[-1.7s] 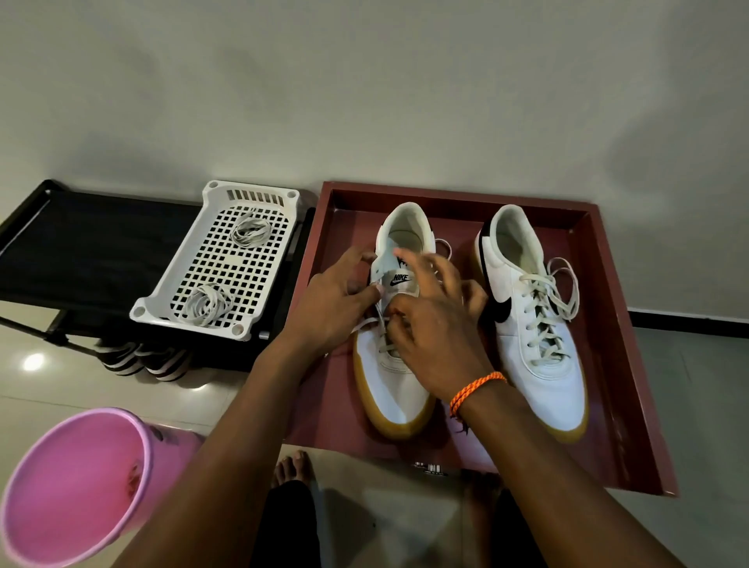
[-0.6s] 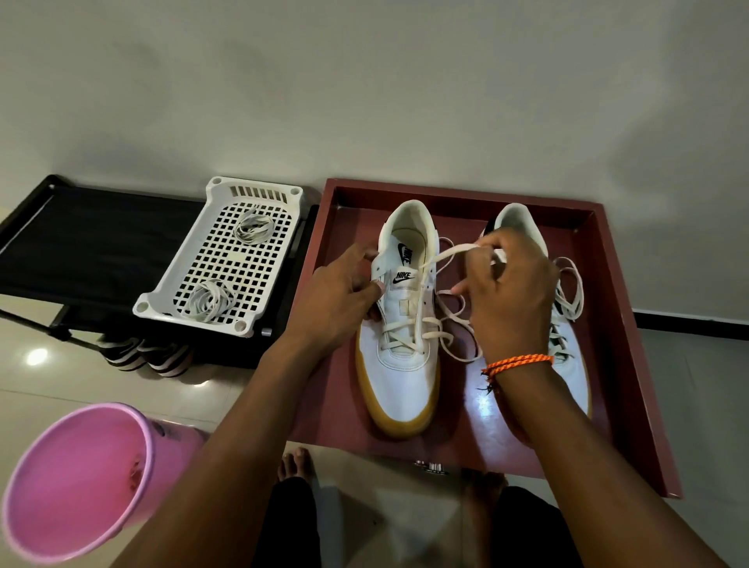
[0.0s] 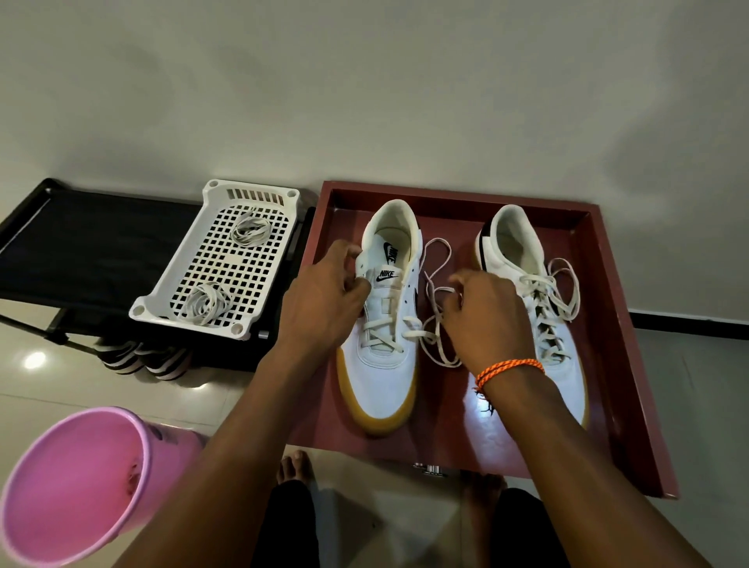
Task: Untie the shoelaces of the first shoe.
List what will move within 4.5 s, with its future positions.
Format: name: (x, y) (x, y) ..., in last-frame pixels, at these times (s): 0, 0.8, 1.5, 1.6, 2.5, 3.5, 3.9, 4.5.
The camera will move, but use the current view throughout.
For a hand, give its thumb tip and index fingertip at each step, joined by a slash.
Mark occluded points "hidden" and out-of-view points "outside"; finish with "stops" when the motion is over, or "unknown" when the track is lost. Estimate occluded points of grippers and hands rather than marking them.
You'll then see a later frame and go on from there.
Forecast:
white shoelace: (424, 316) (407, 318) (406, 315) (406, 315) (394, 305) stops
left hand: (364, 274)/(360, 254) (400, 307)/(404, 328) (403, 303)/(405, 306) (400, 308)/(401, 312) (372, 269)/(384, 269) (375, 269)/(381, 282) (398, 302)/(400, 307) (393, 290)/(398, 297)
right hand: (457, 291)/(454, 286) (389, 331)/(412, 259) (395, 325)/(416, 251) stops

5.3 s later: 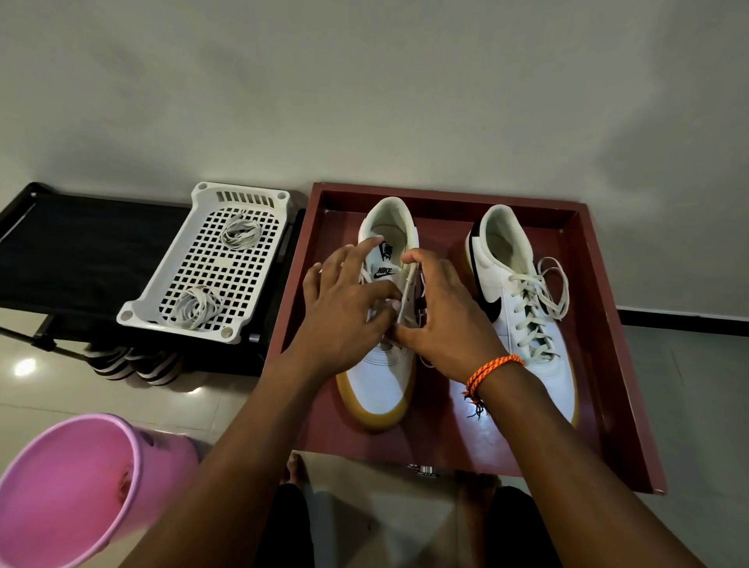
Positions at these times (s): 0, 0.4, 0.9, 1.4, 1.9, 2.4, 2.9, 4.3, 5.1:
white shoelace: (396, 310) (380, 303) (379, 301) (364, 304) (361, 318) (368, 332) (363, 325) (363, 324) (374, 317)
left hand: (394, 305)/(400, 306) (366, 267)/(378, 266) (365, 259)/(376, 279) (346, 239)/(352, 271) (347, 242)/(352, 273) (346, 269)/(341, 239) (361, 283)/(355, 283) (353, 284)/(357, 278) (355, 283)/(359, 281)
right hand: (385, 325)/(403, 254) (384, 330)/(402, 256) (384, 329)/(403, 254) (384, 329)/(402, 253) (385, 329)/(402, 254) (385, 327)/(390, 261) (365, 329)/(371, 346) (377, 323)/(379, 336) (390, 303)/(387, 313)

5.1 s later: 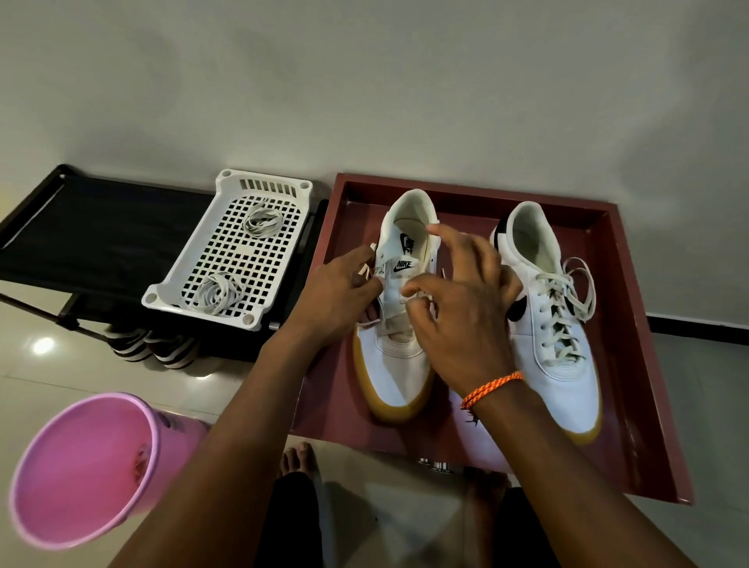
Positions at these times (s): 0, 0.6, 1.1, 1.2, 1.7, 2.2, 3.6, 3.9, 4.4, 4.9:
white shoelace: (398, 310) (394, 314) (398, 309) (390, 313) (402, 306) (398, 311) (381, 322) (397, 312) (403, 308) (404, 309)
right hand: (414, 297)/(411, 307) (407, 299)/(406, 313) (410, 302)/(409, 308) (398, 310)/(395, 317) (408, 307)/(405, 305) (408, 303)/(411, 313) (398, 323)/(393, 330) (411, 299)/(410, 310) (407, 301)/(411, 311) (418, 289)/(418, 300)

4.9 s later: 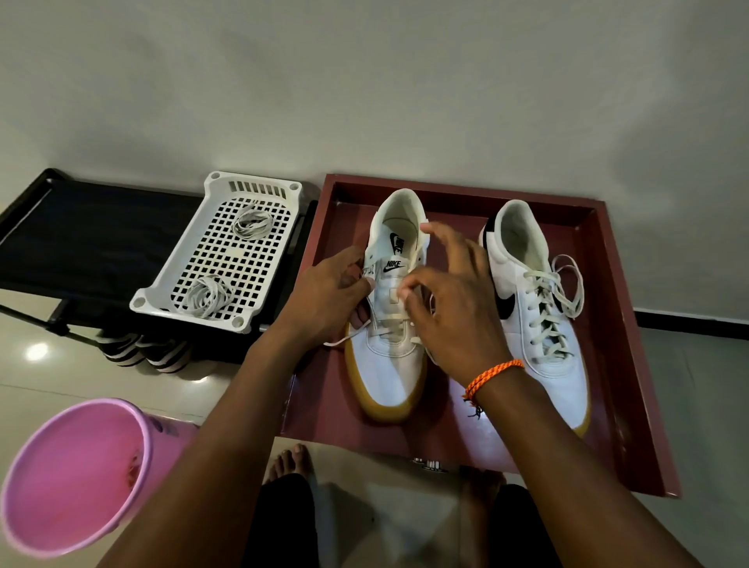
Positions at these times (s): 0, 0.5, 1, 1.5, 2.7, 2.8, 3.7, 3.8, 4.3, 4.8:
white shoelace: (393, 309) (394, 309) (396, 305) (401, 306) (430, 326) (427, 327) (411, 309) (413, 316) (399, 304) (405, 309)
left hand: (368, 278)/(373, 279) (368, 279)/(375, 278) (369, 277)/(379, 273) (367, 277)/(377, 272) (406, 313)/(408, 313) (407, 330)/(410, 328) (400, 288)/(406, 285) (409, 313)/(410, 308) (385, 284)/(382, 288) (398, 299)/(402, 301)
right hand: (407, 289)/(407, 300) (400, 297)/(405, 309) (403, 296)/(409, 304) (397, 304)/(404, 313) (457, 284)/(440, 249) (436, 288)/(415, 235) (396, 331)/(405, 253) (397, 327)/(404, 253) (397, 335)/(403, 257) (396, 334)/(403, 258)

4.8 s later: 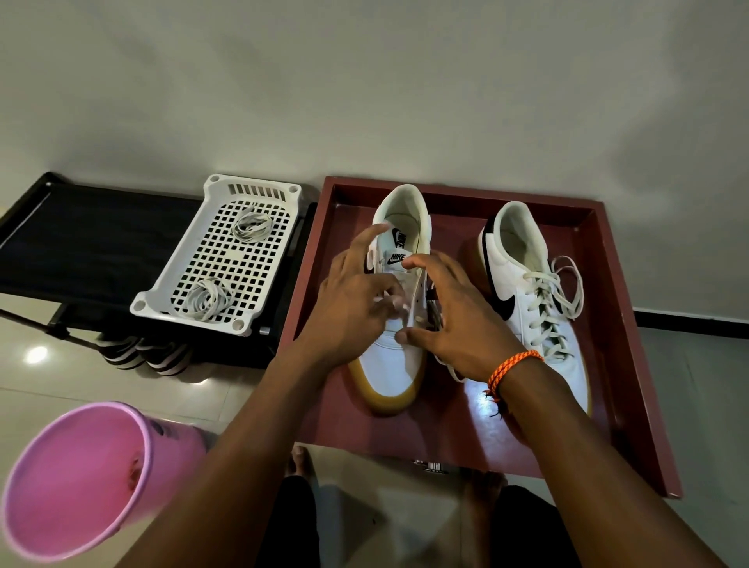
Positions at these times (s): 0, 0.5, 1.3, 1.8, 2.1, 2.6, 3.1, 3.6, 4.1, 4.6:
white shoelace: (405, 310) (410, 314) (397, 297) (393, 294) (405, 313) (402, 309) (387, 295) (399, 305) (405, 311) (407, 315)
left hand: (398, 301)/(402, 303) (402, 311)/(405, 310) (393, 275)/(394, 281) (381, 275)/(388, 277) (401, 315)/(405, 308) (401, 297)/(409, 298) (369, 276)/(382, 277) (388, 287)/(394, 294) (397, 300)/(399, 304) (405, 313)/(404, 309)

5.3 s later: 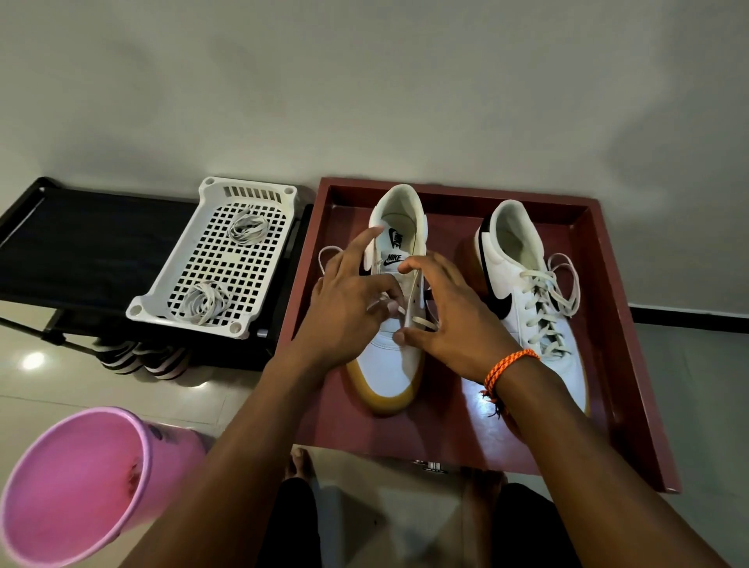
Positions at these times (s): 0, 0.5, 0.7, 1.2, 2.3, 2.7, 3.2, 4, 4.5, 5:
white shoelace: (403, 310) (393, 288) (391, 287) (353, 304) (395, 323) (375, 321) (391, 313) (389, 313) (391, 314) (376, 314)
left hand: (397, 307)/(402, 304) (377, 275)/(387, 285) (383, 272)/(393, 287) (351, 265)/(362, 249) (365, 286)/(368, 284) (368, 284)/(375, 280) (362, 285)/(370, 286) (361, 286)/(369, 291) (361, 285)/(375, 284) (360, 284)/(380, 282)
right hand: (395, 337)/(398, 267) (393, 336)/(399, 265) (395, 338)/(399, 265) (395, 337)/(395, 271) (385, 294)/(394, 316) (381, 319)/(390, 321) (416, 314)/(406, 308) (416, 299)/(405, 295) (410, 307)/(404, 308) (411, 327)/(392, 317)

